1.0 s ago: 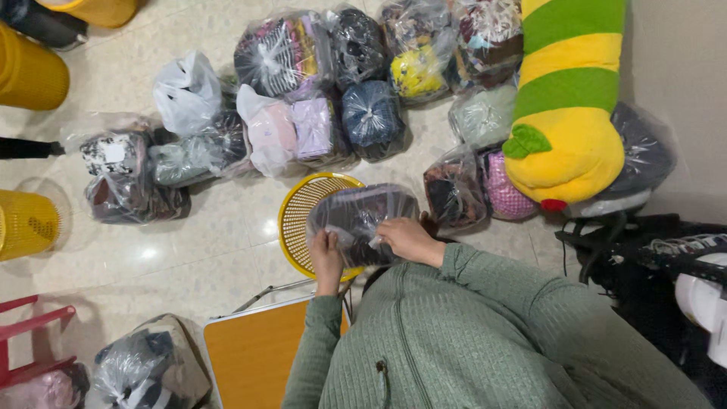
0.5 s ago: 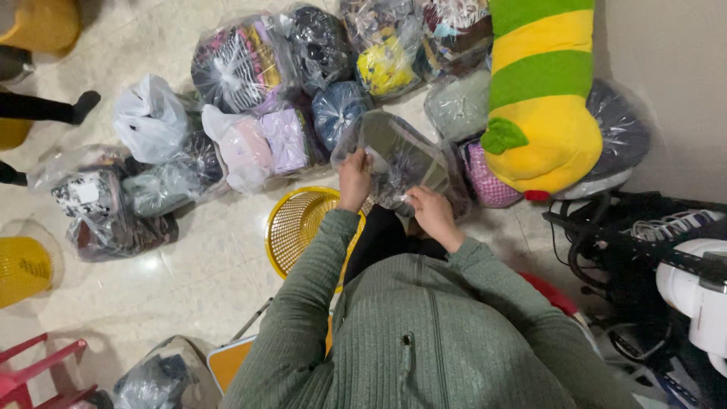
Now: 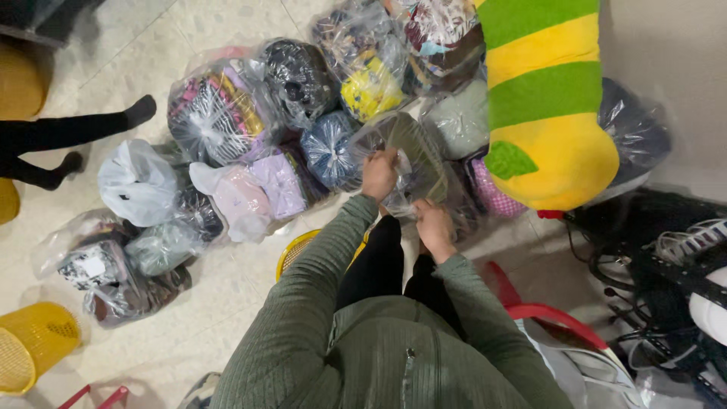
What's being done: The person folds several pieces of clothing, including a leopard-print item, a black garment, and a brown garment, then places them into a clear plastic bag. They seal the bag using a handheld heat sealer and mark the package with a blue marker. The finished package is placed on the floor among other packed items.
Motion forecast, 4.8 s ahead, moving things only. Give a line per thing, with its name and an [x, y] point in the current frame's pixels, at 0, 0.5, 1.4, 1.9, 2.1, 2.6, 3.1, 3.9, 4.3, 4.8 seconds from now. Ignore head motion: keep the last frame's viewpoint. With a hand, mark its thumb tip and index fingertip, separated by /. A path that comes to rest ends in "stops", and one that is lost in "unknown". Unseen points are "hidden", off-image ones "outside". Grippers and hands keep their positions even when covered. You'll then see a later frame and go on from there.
clear plastic bag of dark folded clothes: [400, 159] [406, 108] [437, 93] stops
left hand: [392, 164]/[396, 161] [421, 158]/[427, 142] [378, 223]/[349, 207] [351, 340]/[327, 342] [347, 383]/[325, 387] outside outside outside outside outside
right hand: [417, 211]/[414, 205] [447, 157]/[455, 133] [386, 222]/[381, 185] [356, 340]/[323, 322] [349, 385]/[316, 373] outside outside outside outside outside

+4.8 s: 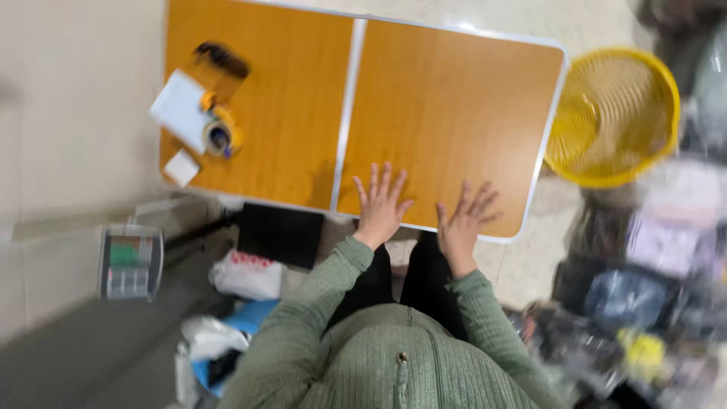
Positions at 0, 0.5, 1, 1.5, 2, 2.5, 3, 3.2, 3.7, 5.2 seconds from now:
left hand: [411, 203]/[402, 172] [417, 160]/[414, 136] [413, 167]/[407, 148] [414, 164]/[410, 146] [414, 170]/[410, 153] [418, 174]/[415, 156] [430, 178]/[427, 157] [436, 180]/[434, 158] [460, 162]/[460, 139] [590, 189]/[618, 146]
right hand: [439, 204]/[469, 182] [433, 168]/[453, 153] [430, 170]/[448, 159] [430, 160]/[447, 148] [428, 166]/[448, 155] [430, 170]/[452, 159] [443, 176]/[469, 168] [450, 177]/[476, 170] [450, 170]/[477, 162] [608, 192]/[662, 172]

